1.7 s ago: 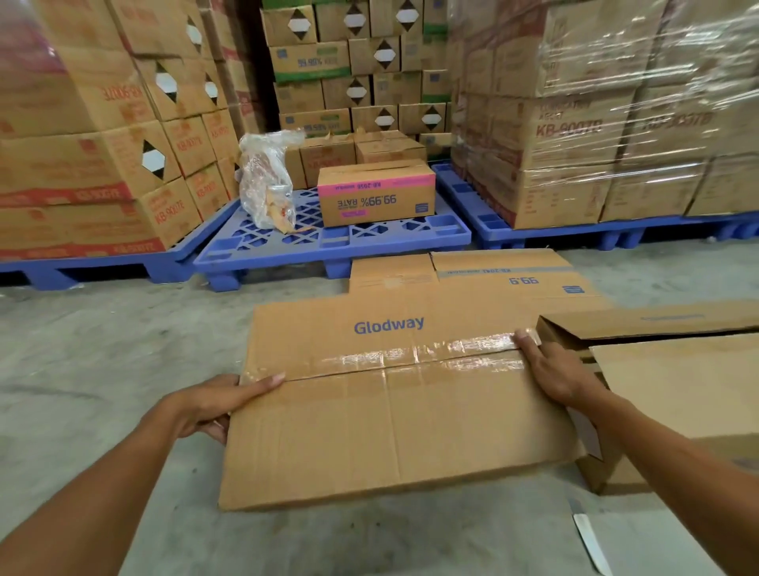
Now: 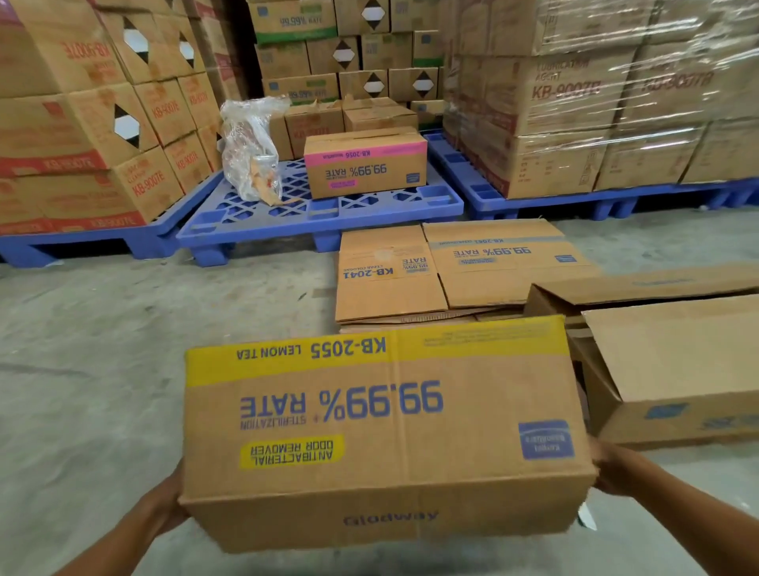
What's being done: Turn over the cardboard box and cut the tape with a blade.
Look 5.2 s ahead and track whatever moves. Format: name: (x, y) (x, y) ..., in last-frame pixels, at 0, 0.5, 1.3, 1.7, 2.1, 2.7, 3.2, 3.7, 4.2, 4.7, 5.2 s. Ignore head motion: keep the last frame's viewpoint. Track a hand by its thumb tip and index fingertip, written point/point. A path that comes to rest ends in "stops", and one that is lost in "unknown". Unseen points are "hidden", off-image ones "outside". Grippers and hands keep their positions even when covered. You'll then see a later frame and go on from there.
cardboard box with yellow stripe: hidden hidden (392, 486) (365, 505) (354, 499) (370, 487) stops
blade with white handle: (586, 515) (586, 515) (586, 515) (586, 515) (586, 515) (566, 496) (436, 337) (362, 347) (358, 351) (370, 350) (371, 349)

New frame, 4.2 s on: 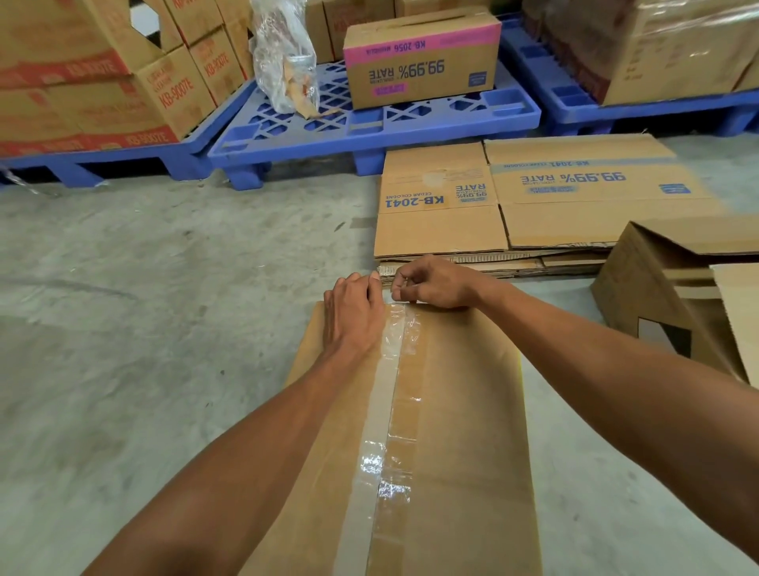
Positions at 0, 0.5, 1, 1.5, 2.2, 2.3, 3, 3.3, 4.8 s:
blade with white handle: (396, 297) (411, 297) (413, 295) (414, 294) hidden hidden hidden hidden (464, 310)
left hand: (371, 274)/(370, 301) (372, 274)/(371, 304) (386, 281)/(401, 302) (396, 273)/(393, 301) (391, 271)/(392, 300) (390, 271)/(389, 302) (377, 281)/(378, 304) (376, 280)/(379, 305) (418, 320)/(403, 333)
right hand: (396, 295)/(395, 300) (411, 294)/(412, 302) (433, 291)/(436, 297) (415, 292)/(418, 294) (432, 298)/(433, 301) (445, 300)/(441, 305) (398, 295)/(399, 302) (409, 296)/(405, 305) (482, 319)/(471, 310)

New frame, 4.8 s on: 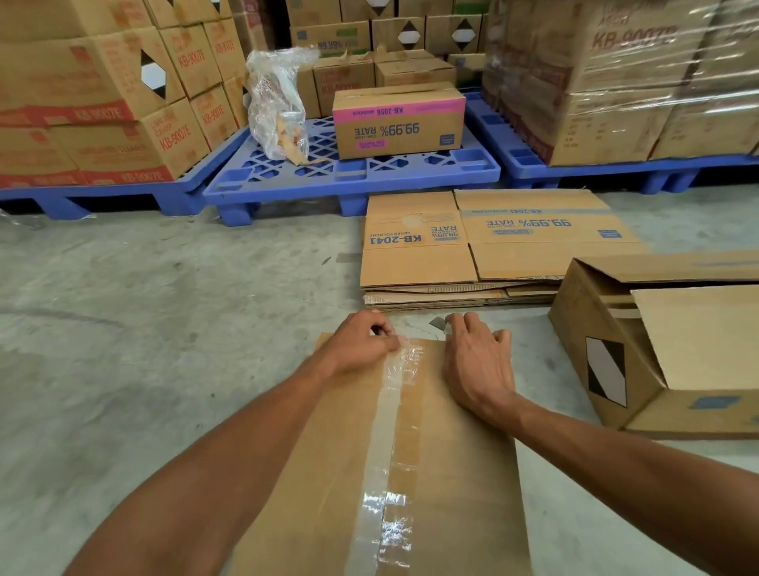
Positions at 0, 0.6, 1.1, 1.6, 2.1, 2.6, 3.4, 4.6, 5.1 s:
cardboard box with yellow stripe: (391, 461) (411, 438) (413, 441) (418, 442) (405, 441) (390, 442) (348, 415) (327, 402) (324, 403)
blade with white handle: (442, 324) (363, 301) (346, 311) hidden hidden hidden hidden hidden (521, 423)
left hand: (403, 336)/(390, 348) (342, 316)/(337, 319) (340, 312)/(335, 320) (339, 315)/(335, 318) (310, 310)/(306, 316) (316, 313)/(281, 320) (251, 319)/(254, 303) (315, 331)/(303, 308) (306, 340)/(288, 320)
right hand: (457, 334)/(448, 328) (364, 303)/(362, 299) (345, 308)/(355, 304) (352, 322)/(358, 315) (350, 359)/(357, 350) (354, 372)/(362, 370) (392, 381)/(402, 387) (473, 397)/(488, 399) (518, 420)/(530, 426)

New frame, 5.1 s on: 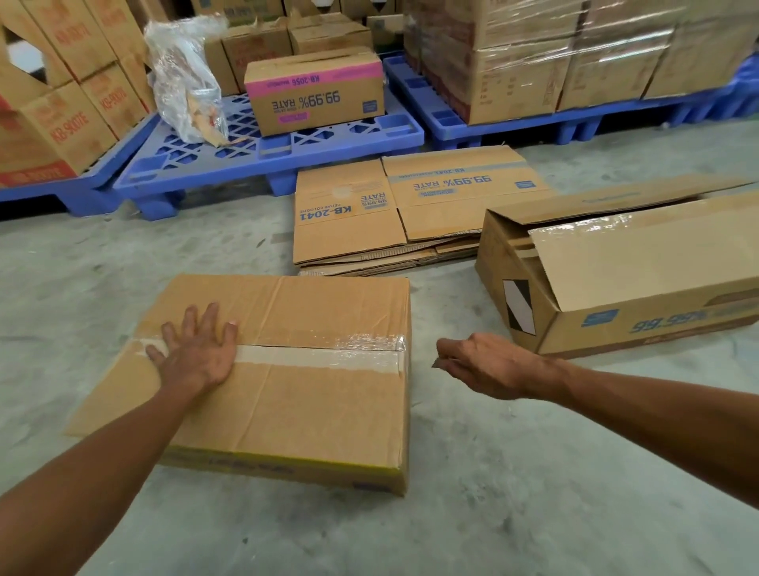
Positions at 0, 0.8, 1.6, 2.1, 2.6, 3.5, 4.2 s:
cardboard box with yellow stripe: (261, 378) (262, 370) (261, 369) (262, 354) (269, 360) stops
blade with white handle: (440, 362) (413, 302) hidden hidden hidden hidden (489, 375)
left hand: (233, 320)/(214, 303) (383, 305)/(385, 279) (382, 284)/(389, 262) (375, 269)/(374, 259) (399, 320)/(381, 307) (388, 313)/(381, 319) (395, 322)/(391, 327)
right hand: (436, 360)/(448, 363) (413, 293)/(417, 308) (412, 330)/(421, 344) (408, 303)/(410, 319) (410, 305)/(408, 320) (419, 304)/(420, 321) (460, 364)/(466, 376)

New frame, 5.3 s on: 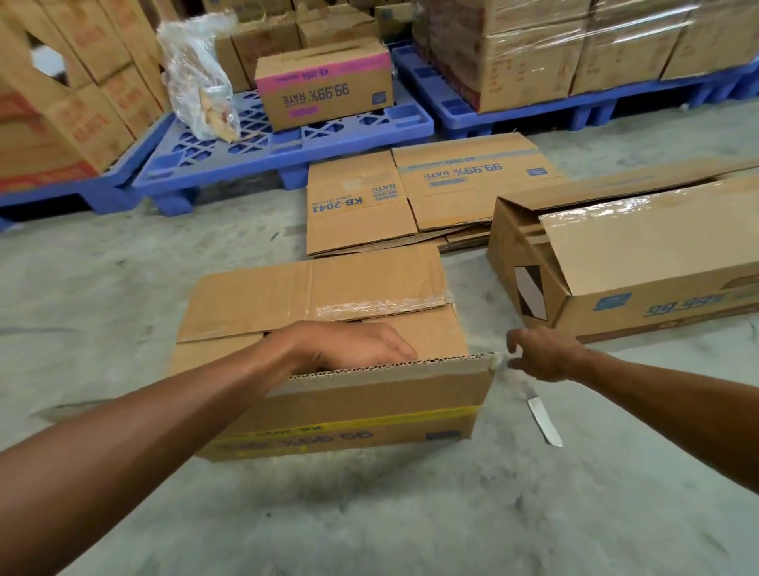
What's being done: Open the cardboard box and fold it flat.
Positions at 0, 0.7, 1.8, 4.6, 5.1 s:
cardboard box with yellow stripe: (323, 359) (324, 388) (298, 342) hidden hidden
left hand: (419, 366)/(397, 386) (306, 362)/(304, 374) (154, 281)/(159, 206) unknown
right hand: (509, 364)/(512, 351) (383, 315)/(371, 275) (388, 235)/(402, 246) unknown

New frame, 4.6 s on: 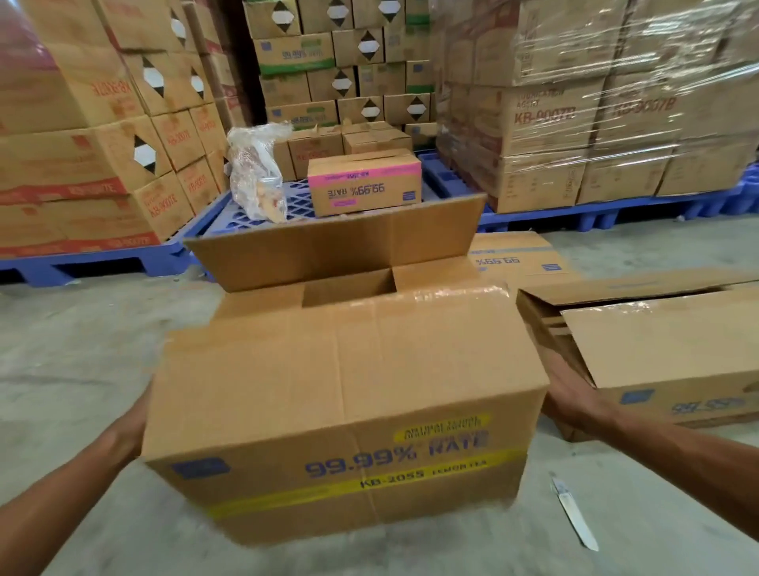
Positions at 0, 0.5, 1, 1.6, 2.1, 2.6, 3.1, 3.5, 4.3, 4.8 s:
cardboard box with yellow stripe: hidden hidden (362, 391) (372, 375) (368, 363) (337, 312) (329, 365) (330, 448) (361, 457) (355, 464)

